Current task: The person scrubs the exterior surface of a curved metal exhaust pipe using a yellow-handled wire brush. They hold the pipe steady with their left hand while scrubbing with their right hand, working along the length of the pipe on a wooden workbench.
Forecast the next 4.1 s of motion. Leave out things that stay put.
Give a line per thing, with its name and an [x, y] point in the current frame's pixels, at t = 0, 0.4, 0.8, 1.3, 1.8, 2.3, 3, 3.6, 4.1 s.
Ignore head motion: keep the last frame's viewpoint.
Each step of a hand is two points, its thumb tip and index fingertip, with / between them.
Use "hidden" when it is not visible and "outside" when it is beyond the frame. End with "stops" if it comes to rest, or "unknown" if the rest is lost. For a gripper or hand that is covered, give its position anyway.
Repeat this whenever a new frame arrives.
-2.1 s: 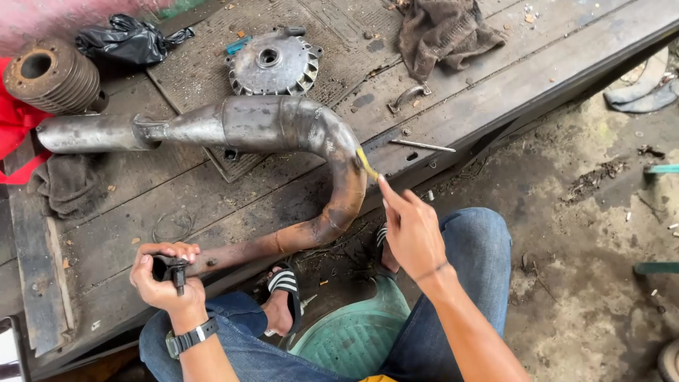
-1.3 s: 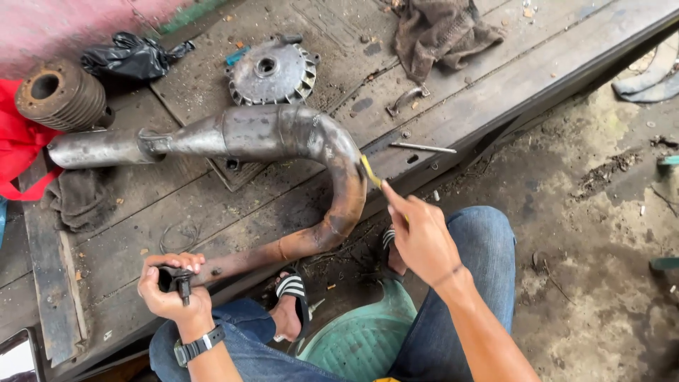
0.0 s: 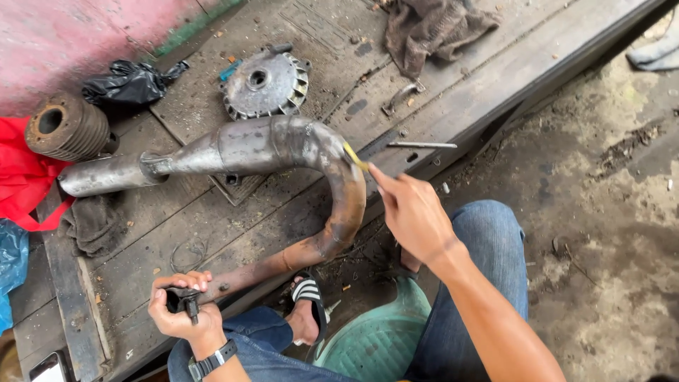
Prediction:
yellow-handled wire brush: [367, 168] [367, 179] [378, 209] [363, 175] [363, 182] [363, 202] [375, 227] [381, 220] [367, 203]
right hand: [388, 193]/[371, 164] [393, 208]/[372, 176] [403, 238]/[384, 209] [387, 201]/[365, 175] [388, 210]/[365, 187] [386, 231]/[365, 205] [402, 256]/[376, 228] [411, 255]/[384, 222] [398, 241]/[371, 206]

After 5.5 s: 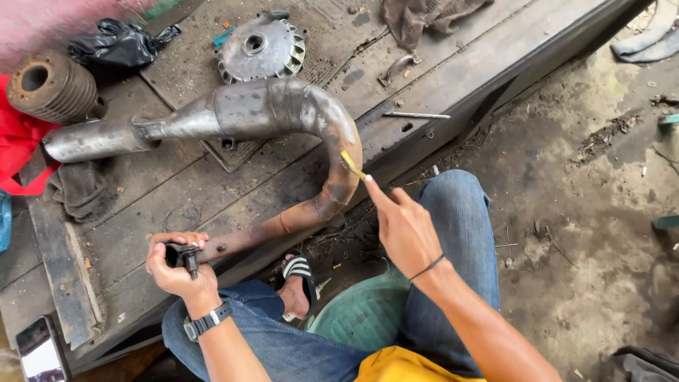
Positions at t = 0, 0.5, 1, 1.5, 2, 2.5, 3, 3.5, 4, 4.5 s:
yellow-handled wire brush: [365, 177] [373, 191] [374, 195] [369, 201] [380, 211] [385, 153] [388, 90] [398, 101] [389, 141] [385, 138]
right hand: [386, 208]/[368, 179] [385, 217]/[376, 187] [395, 226]/[379, 192] [384, 233]/[372, 198] [386, 230]/[381, 198] [387, 148]/[399, 161] [398, 88]/[406, 93] [414, 94]/[407, 95] [400, 109]/[397, 120] [396, 106]/[392, 115]

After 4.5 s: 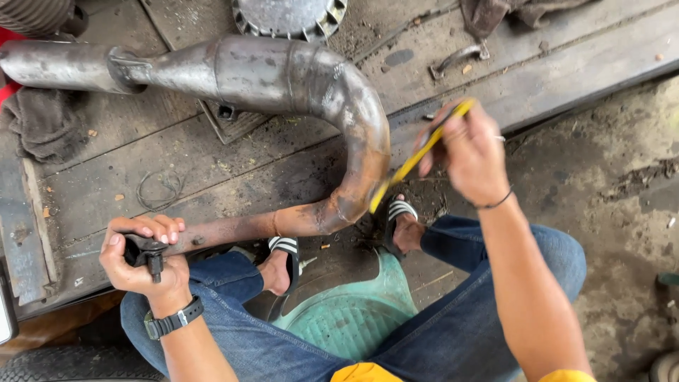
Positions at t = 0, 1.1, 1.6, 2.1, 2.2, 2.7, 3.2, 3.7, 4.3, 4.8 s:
curved metal exhaust pipe: [304, 79] [302, 75] [304, 81] [303, 77] [304, 78] [300, 79] [291, 81] [291, 78] [298, 82] [300, 80]
yellow-handled wire brush: [423, 152] [428, 133] [431, 153] [424, 136] [421, 132] [373, 142] [384, 117] [354, 129] [357, 144] [373, 154]
right hand: [449, 116]/[439, 124] [462, 93]/[455, 106] [468, 117]/[457, 124] [455, 93]/[439, 107] [453, 87]/[442, 103] [378, 94]/[372, 91] [390, 69]/[399, 69] [358, 80]/[358, 87] [353, 122]/[367, 114] [378, 121]/[386, 113]

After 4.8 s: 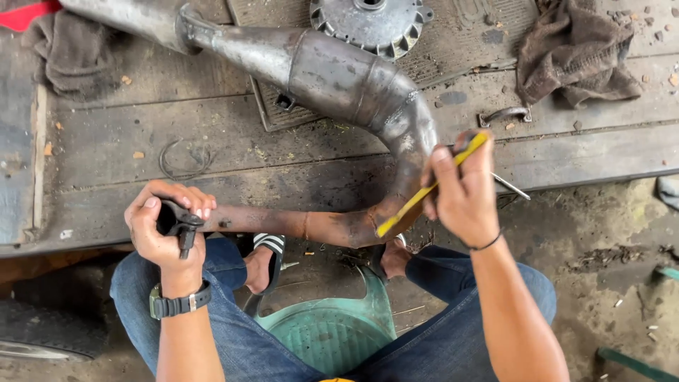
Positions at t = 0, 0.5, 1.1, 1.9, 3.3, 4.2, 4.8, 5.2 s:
yellow-handled wire brush: [433, 184] [482, 171] [483, 153] [474, 151] [507, 146] [530, 137] [494, 156] [477, 224]
right hand: [446, 154]/[459, 150] [503, 140]/[510, 146] [511, 117]/[509, 122] [489, 112]/[491, 119] [534, 117]/[539, 121] [578, 122]/[557, 122] [522, 132]/[507, 140] [491, 221]/[495, 223]

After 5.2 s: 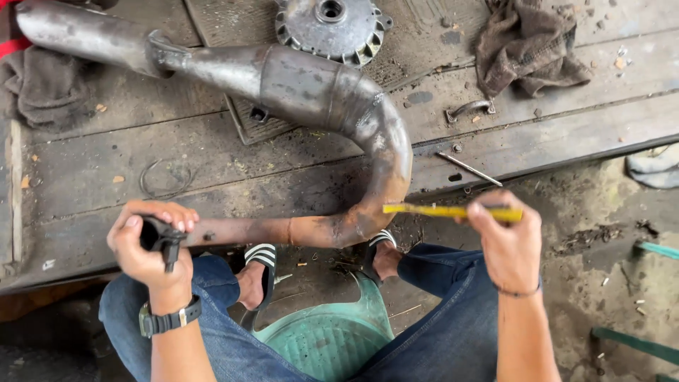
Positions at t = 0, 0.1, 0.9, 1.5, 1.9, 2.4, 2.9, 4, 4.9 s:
curved metal exhaust pipe: [344, 100] [342, 98] [342, 99] [327, 124] [330, 112] [330, 134] [353, 120] [351, 130] [335, 162]
yellow-handled wire brush: [454, 212] [433, 235] [410, 254] [432, 115] [389, 88] [413, 114] [442, 136] [432, 138] [457, 234]
left hand: [140, 221]/[170, 224] [134, 214]/[164, 220] [337, 228]/[327, 205] [325, 254]/[315, 232] [206, 241]/[132, 262] [175, 218]/[155, 237] [163, 149]/[143, 165] [169, 137]/[145, 133] [368, 318]/[396, 312]
right hand: [466, 208]/[471, 210] [440, 246]/[454, 251] [416, 273]/[412, 245] [403, 139]/[425, 117] [343, 125]/[397, 84] [363, 140]/[416, 106] [393, 144]/[438, 125] [424, 162]/[418, 140] [450, 263]/[458, 239]

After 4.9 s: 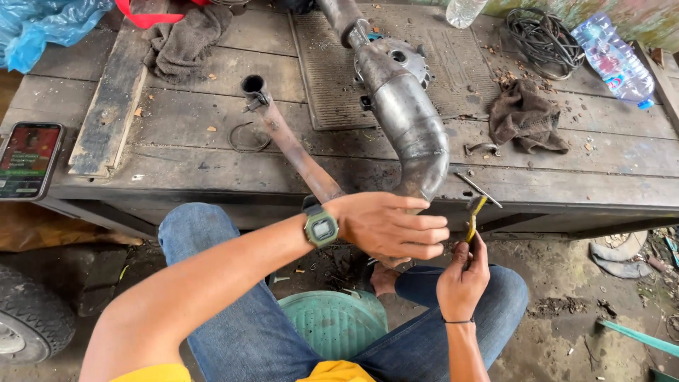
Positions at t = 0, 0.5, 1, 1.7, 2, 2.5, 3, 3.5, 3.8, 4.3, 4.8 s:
curved metal exhaust pipe: [416, 129] [415, 130] [410, 132] [411, 134] [412, 136] [413, 133] [412, 134] [409, 129] [408, 127] [403, 112] [401, 102]
yellow-handled wire brush: [472, 224] [435, 228] [410, 223] [407, 230] [398, 237] [395, 220] [397, 235] [406, 233] [400, 215] [399, 216] [393, 186]
left hand: [416, 250]/[436, 250] [366, 234]/[363, 185] [370, 238]/[356, 197] [367, 232]/[357, 199] [369, 239]/[356, 202] [369, 238]/[359, 199] [371, 239]/[355, 203] [371, 235]/[357, 200] [372, 233]/[357, 198] [365, 219]/[353, 184] [366, 207]/[354, 175]
right hand: [466, 245]/[472, 230] [437, 249]/[441, 218] [415, 249]/[416, 215] [416, 257]/[409, 223] [406, 264]/[405, 229] [403, 246]/[400, 215] [404, 260]/[402, 228] [411, 256]/[410, 228] [403, 240]/[403, 210] [406, 241]/[404, 210] [400, 210]/[396, 181]

